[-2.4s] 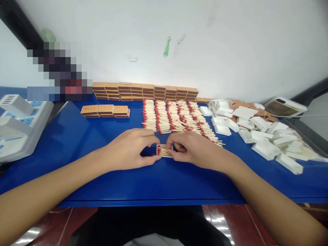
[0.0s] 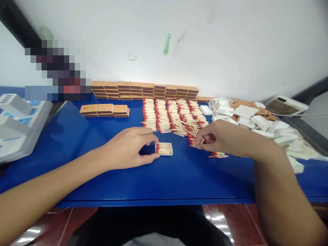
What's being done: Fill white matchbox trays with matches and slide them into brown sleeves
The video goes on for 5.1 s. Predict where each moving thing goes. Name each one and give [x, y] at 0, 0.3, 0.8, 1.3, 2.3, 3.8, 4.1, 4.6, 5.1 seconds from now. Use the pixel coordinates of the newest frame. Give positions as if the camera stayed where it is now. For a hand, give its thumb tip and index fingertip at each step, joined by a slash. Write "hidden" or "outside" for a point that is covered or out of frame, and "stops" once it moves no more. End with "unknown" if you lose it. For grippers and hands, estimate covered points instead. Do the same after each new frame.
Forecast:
small bunch of matches: [200, 143] [198, 147] [166, 147] [165, 148] hidden hidden hidden hidden hidden
small bunch of matches: hidden hidden hidden hidden hidden [195, 144] [182, 141] [165, 147] hidden
right hand: [203, 147]/[202, 150] [203, 149]/[204, 152] [172, 147]/[176, 151] [166, 147]/[170, 150] [172, 151]/[172, 155] [203, 146]/[203, 148] [185, 145]/[190, 146] [170, 150]/[173, 152] [170, 150]/[171, 151]

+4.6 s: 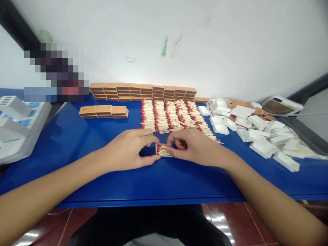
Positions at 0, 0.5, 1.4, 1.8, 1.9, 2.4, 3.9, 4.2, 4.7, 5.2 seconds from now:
small bunch of matches: hidden hidden [194, 144] [192, 143] [190, 141] [165, 146] [164, 147] hidden hidden hidden
right hand: [168, 150]/[171, 152] [169, 150]/[169, 151] [200, 149]/[201, 151] [197, 148]/[198, 148] [194, 145]/[196, 145] [173, 149]/[175, 151] [168, 146]/[170, 148] stops

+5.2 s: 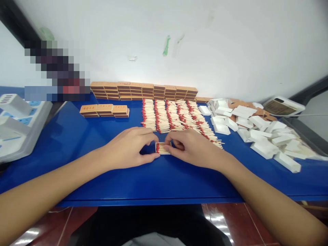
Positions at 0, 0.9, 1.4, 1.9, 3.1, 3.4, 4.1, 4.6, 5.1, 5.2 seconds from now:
red-tipped match: hidden [194, 154] [185, 145] [165, 147] hidden hidden hidden hidden hidden hidden
red-tipped match: hidden hidden hidden hidden [186, 145] [184, 144] [164, 148] hidden hidden hidden
right hand: [168, 147]/[169, 149] [193, 156]/[197, 155] [189, 148]/[193, 149] [168, 149]/[170, 150] [189, 148]/[194, 150] [188, 147]/[191, 148] [167, 151]/[170, 151] [168, 146]/[169, 149] [195, 143]/[200, 146] [197, 146]/[203, 149]

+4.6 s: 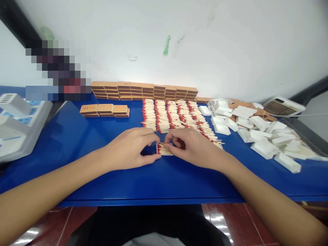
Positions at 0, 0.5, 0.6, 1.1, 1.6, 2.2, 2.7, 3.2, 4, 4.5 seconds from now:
red-tipped match: hidden hidden [196, 145] [194, 145] [166, 146] hidden hidden hidden hidden hidden
right hand: [168, 146]/[170, 149] [196, 143]/[200, 146] [198, 146]/[203, 149] [198, 149]/[199, 150] [173, 147]/[174, 149] [170, 147]/[171, 149] [169, 149]/[171, 152] [171, 149]/[171, 152] [169, 143]/[173, 146] [218, 92]/[220, 97]

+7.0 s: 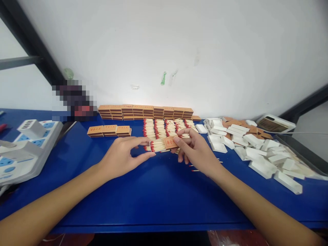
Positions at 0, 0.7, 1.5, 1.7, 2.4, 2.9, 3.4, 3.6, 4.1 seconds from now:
brown matchbox sleeve: [171, 142] [161, 164] [135, 125] [138, 130] [128, 132] stops
short row of stacked brown matchboxes: [109, 131] [109, 131] [109, 131] [109, 131] [102, 132] [98, 132] stops
left hand: [154, 153]/[151, 141] [161, 182]/[154, 158] [130, 130]/[130, 122] [136, 135]/[135, 129] [129, 137]/[128, 128] [126, 137]/[123, 128] [126, 138]/[123, 126] [136, 141]/[133, 126] [143, 144]/[143, 145]
right hand: [173, 136]/[177, 137] [163, 160]/[149, 151] [169, 149]/[162, 140] [169, 149]/[162, 141] [169, 150]/[162, 145] [170, 149]/[165, 152] [171, 147]/[168, 154] [176, 142]/[177, 149] [213, 124]/[211, 125]

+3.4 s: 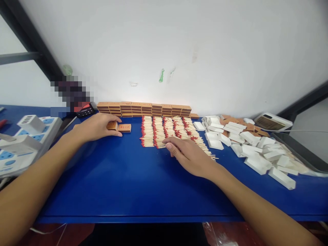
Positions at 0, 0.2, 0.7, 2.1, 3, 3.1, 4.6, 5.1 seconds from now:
white matchbox tray: hidden hidden hidden [227, 138] [195, 144] [168, 164] [157, 164] [161, 166]
red-tipped match: [194, 166] [194, 166] [194, 166] [194, 166] [194, 166] hidden [190, 165] [162, 166]
left hand: [124, 135]/[122, 123] [133, 137]/[131, 123] [141, 140]/[140, 141] [140, 142]/[138, 143] [141, 144]/[140, 145] [142, 146]/[141, 146] [154, 175]/[152, 163] [159, 176]/[156, 163]
right hand: [167, 143]/[165, 149] [172, 137]/[174, 145] [210, 121]/[208, 122] [221, 139]/[228, 139] [194, 149]/[204, 151] [175, 172]/[178, 173] [190, 165]/[197, 168] [166, 168]/[167, 169]

